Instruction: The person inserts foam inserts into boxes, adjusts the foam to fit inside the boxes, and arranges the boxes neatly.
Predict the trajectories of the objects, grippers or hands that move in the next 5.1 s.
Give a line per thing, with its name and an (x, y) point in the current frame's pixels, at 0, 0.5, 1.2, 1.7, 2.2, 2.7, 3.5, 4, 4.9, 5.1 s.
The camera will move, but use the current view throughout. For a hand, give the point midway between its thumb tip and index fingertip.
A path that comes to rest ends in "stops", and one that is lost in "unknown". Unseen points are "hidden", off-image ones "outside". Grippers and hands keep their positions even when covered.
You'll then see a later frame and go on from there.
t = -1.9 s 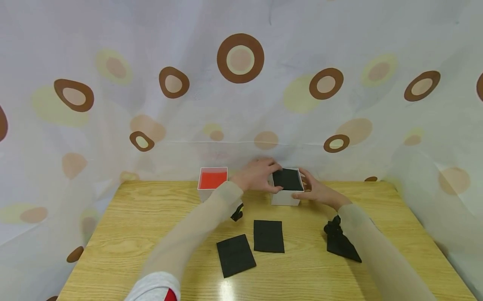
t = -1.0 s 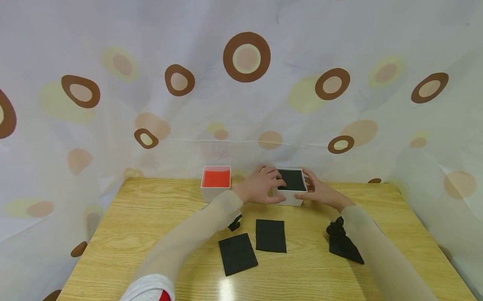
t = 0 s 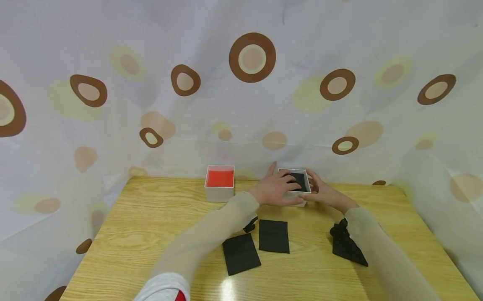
left hand: (304, 192) (296, 182) (301, 181) (298, 182) (277, 214) (251, 238) (241, 250) (241, 251) (238, 247) (238, 247)

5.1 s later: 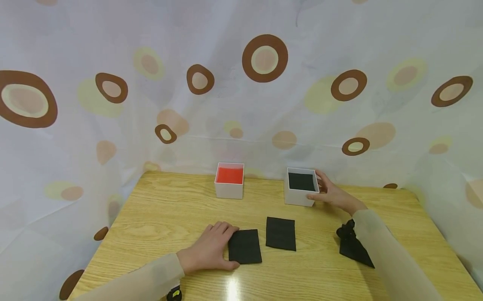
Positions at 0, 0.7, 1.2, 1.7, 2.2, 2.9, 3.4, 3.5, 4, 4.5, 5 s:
black square foam insert: (244, 247) (262, 217) (292, 192) (301, 177) (302, 178) (303, 180) stops
left hand: (246, 242) (260, 215) (288, 190) (298, 175) (301, 175) (301, 178) (300, 183) (300, 184) (298, 190) (308, 194) (314, 194)

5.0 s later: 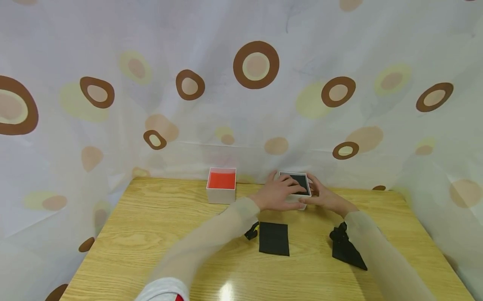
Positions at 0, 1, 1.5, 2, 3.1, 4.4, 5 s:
left hand: (306, 198) (303, 183) (299, 190) (304, 196) (296, 191) (300, 195) (282, 222)

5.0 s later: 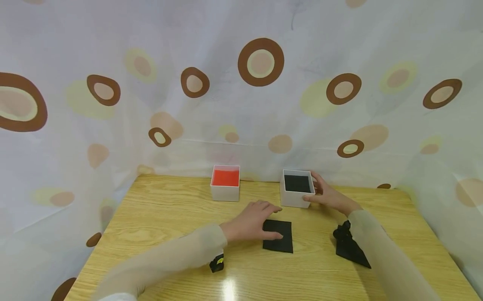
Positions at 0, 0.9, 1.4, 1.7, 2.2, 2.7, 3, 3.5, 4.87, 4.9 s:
black square foam insert: (278, 236) (277, 238) (275, 236) (272, 234) (278, 214) (295, 181) (297, 179) stops
left hand: (286, 220) (275, 229) (274, 231) (272, 230) (278, 211) (293, 180) (299, 177) (299, 178) (294, 192) (294, 192)

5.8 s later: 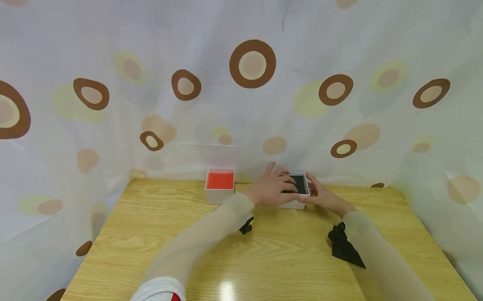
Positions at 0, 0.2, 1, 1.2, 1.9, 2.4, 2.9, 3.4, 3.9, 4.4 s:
left hand: (301, 193) (306, 194) (310, 189) (310, 189) (288, 179) (288, 181) stops
right hand: (304, 182) (305, 181) (306, 181) (305, 181) (303, 182) (304, 182) (304, 182) (314, 188) (333, 212) (359, 234)

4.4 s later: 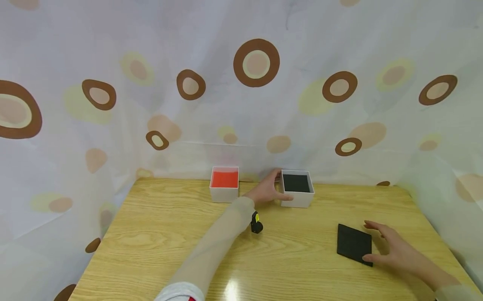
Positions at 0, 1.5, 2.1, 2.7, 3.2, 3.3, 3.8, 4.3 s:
black square foam insert: (355, 244) (354, 240) (355, 241) (352, 227) (342, 202) (339, 196) (312, 180) (301, 179)
right hand: (364, 234) (363, 238) (362, 239) (361, 229) (351, 206) (348, 200) (324, 182) (310, 178)

